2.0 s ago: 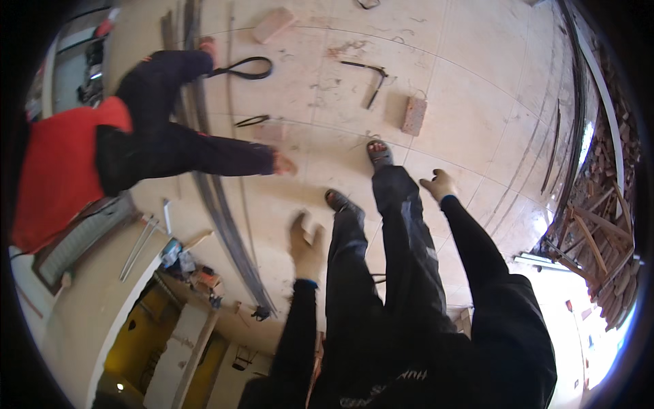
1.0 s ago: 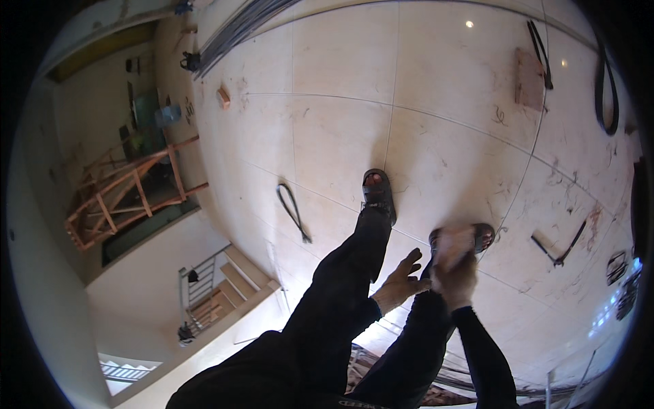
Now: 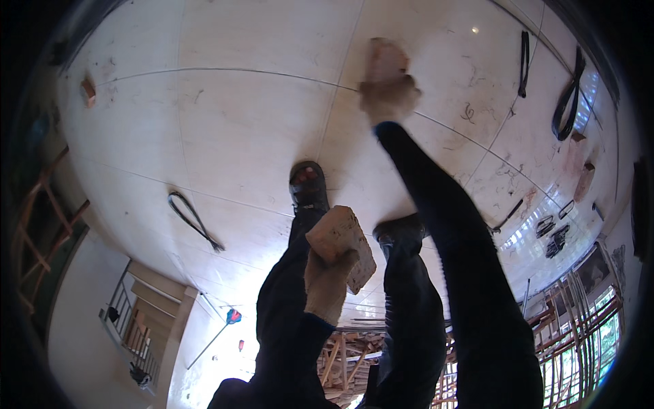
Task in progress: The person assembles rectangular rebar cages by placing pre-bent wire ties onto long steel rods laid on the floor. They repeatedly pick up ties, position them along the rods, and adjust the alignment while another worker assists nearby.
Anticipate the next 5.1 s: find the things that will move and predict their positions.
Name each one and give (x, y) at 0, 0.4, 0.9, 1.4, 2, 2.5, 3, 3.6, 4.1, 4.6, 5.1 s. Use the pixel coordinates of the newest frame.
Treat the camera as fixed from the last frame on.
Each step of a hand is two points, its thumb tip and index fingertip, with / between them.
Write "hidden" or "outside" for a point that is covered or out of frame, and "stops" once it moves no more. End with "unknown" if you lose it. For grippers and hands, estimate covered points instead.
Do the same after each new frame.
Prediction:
reddish clay brick: (341, 247) (311, 238) (277, 57) (251, 42) (266, 50) (268, 55) (279, 60) stops
reddish clay brick: (386, 67) (273, 75) stops
reddish clay brick: (578, 136) (578, 136) (578, 136) (578, 136) (578, 136) (578, 136) (578, 136) (578, 136) (578, 136) (564, 145) (556, 165)
reddish clay brick: (583, 182) (583, 182) (583, 182) (583, 182) (583, 182) (583, 182) (583, 182) (583, 182) (583, 182) (579, 165) (567, 179)
left hand: (356, 254)/(336, 234) (326, 245)/(308, 229) (279, 82)/(267, 67) (285, 60)/(230, 52) (272, 79)/(224, 51) (276, 83)/(213, 68) (385, 246)/(373, 234) (510, 219)/(502, 211) (544, 192)/(532, 169) (559, 147)/(542, 136) (545, 177)/(537, 178)
right hand: (368, 85)/(398, 87) (280, 92)/(317, 73) (349, 276)/(361, 269) (326, 276)/(330, 268) (332, 271)/(332, 263) (352, 259)/(343, 251) (400, 284)/(396, 274) (473, 301)/(468, 306) (554, 243)/(564, 238) (570, 173)/(583, 163) (560, 183)/(567, 180)

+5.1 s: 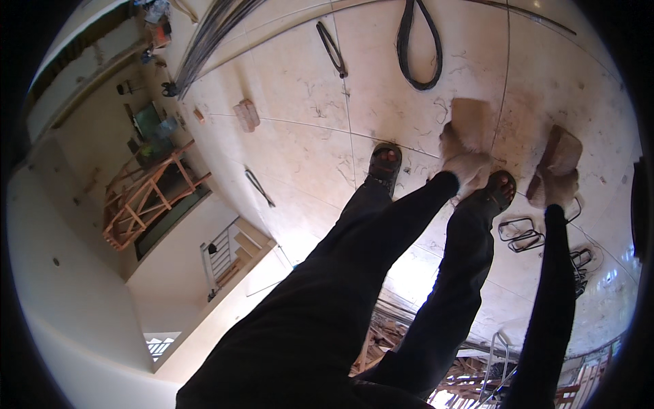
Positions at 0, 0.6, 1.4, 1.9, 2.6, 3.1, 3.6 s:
reddish clay brick: (469, 131) (395, 184) (480, 171) (469, 167) (469, 167) (469, 167) hidden
reddish clay brick: (557, 162) (490, 163) (496, 161) hidden hidden hidden hidden
left hand: (489, 156)/(486, 159) (411, 197)/(402, 181) (480, 191)/(451, 154) (403, 189)/(389, 149) (315, 292)/(314, 285) (375, 337)/(381, 333) (402, 354)/(410, 353)
right hand: (541, 168)/(568, 167) (469, 169)/(507, 173) (437, 280)/(451, 279) (425, 306)/(428, 298) (468, 351)/(469, 352) (469, 324)/(471, 318) (378, 324)/(378, 318)

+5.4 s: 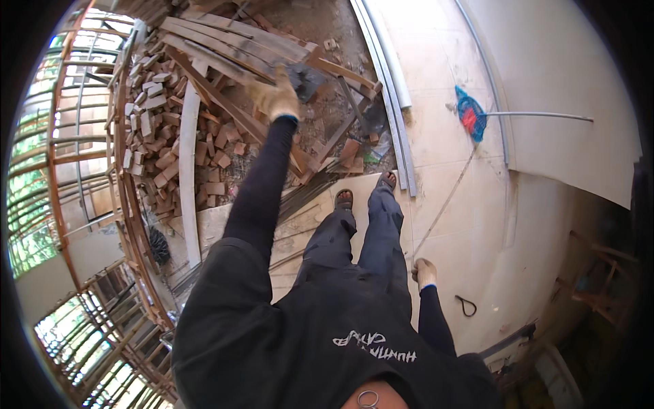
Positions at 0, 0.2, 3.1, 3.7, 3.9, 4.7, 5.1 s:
reddish clay brick: hidden hidden (427, 212) (380, 335) (331, 322) (375, 350) (415, 368)
left hand: (286, 69)/(250, 77) (261, 50)/(231, 55) (254, 47)/(248, 46) (414, 71)/(412, 66) (437, 192)/(434, 189) (456, 271)/(461, 267) (489, 324)/(486, 320)
right hand: (417, 261)/(413, 264) (405, 229)/(409, 229) (419, 222)/(423, 226) (369, 316)/(370, 319) (335, 302)/(332, 304) (378, 337)/(376, 336) (416, 355)/(413, 355)

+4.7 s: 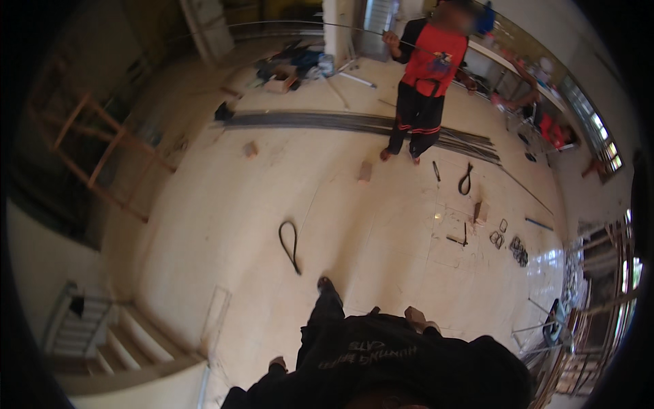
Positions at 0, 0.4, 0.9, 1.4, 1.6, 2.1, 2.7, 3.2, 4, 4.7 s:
reddish clay brick: (416, 318) (383, 253) (356, 193) (303, 142) (277, 136) (246, 143) (245, 148) (242, 151) (236, 154) (236, 154)
left hand: (290, 362)/(282, 353) (260, 252)/(262, 253) (250, 232)/(252, 236) (216, 193)/(218, 197) (203, 157)/(205, 161) (231, 167)/(236, 161) (230, 172)/(228, 165) (246, 154)/(242, 158) (205, 165)/(209, 170) (281, 123)/(282, 128)
right hand: (404, 316)/(405, 315) (373, 258)/(376, 257) (354, 204)/(361, 207) (304, 152)/(313, 158) (279, 145)/(288, 149) (246, 152)/(254, 151) (244, 158)/(253, 156) (250, 163)/(252, 164) (244, 181)/(244, 190) (263, 218)/(260, 221)

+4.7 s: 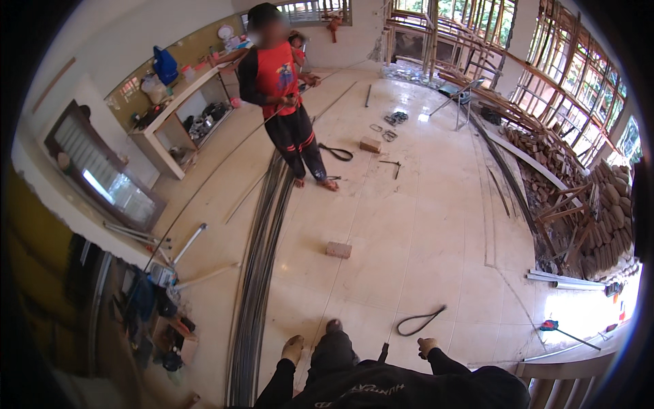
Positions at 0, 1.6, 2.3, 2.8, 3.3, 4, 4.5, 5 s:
long steel rod: (245, 138) (316, 213) (323, 228) (339, 249) (340, 261) (336, 264) (336, 264) (301, 344)
left hand: (299, 339)/(299, 340) (311, 249)/(311, 240) (316, 282)/(314, 268) (321, 313)/(320, 312) (328, 325)/(324, 328) (381, 308)/(378, 318) (316, 399)/outside (303, 399)/(300, 408)
right hand: (415, 341)/(415, 346) (341, 135)/(338, 145) (361, 172)/(363, 167) (346, 220)/(348, 218) (347, 238)/(347, 234) (362, 258)/(362, 253) (308, 382)/(297, 378) (297, 382)/(299, 381)

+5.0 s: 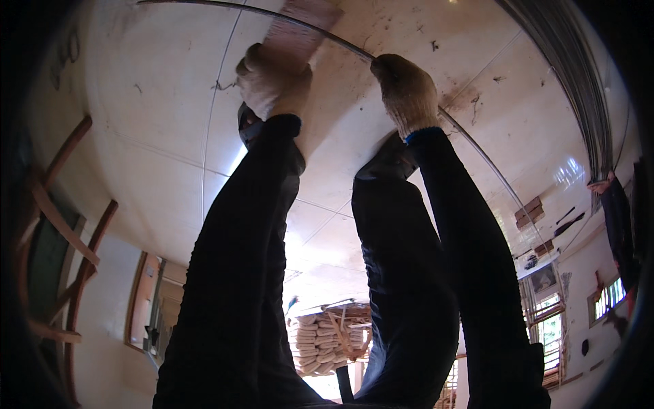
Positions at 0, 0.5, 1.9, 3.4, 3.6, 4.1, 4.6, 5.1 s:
reddish clay brick: (529, 211) (529, 211) (529, 211) (523, 203) (520, 198) (523, 208) (519, 212) (519, 212)
reddish clay brick: (295, 37) (283, 2) (579, 234) hidden hidden hidden hidden hidden
long steel rod: (519, 202) (532, 208) (534, 225) (524, 196) (524, 196) (514, 186) (514, 187) (544, 251)
left hand: (301, 62)/(257, 49) (295, 48)/(240, 31) (519, 219)/(533, 200) (520, 188)/(531, 179) (517, 183)/(525, 172) (507, 177)/(503, 173) (506, 178)/(508, 164) (561, 255)/(561, 240)
right hand: (379, 68)/(375, 66) (372, 45)/(380, 47) (492, 244)/(491, 245) (517, 206)/(514, 201) (520, 207)/(513, 202) (519, 211)/(512, 206) (498, 227)/(492, 223) (436, 299)/(435, 294)

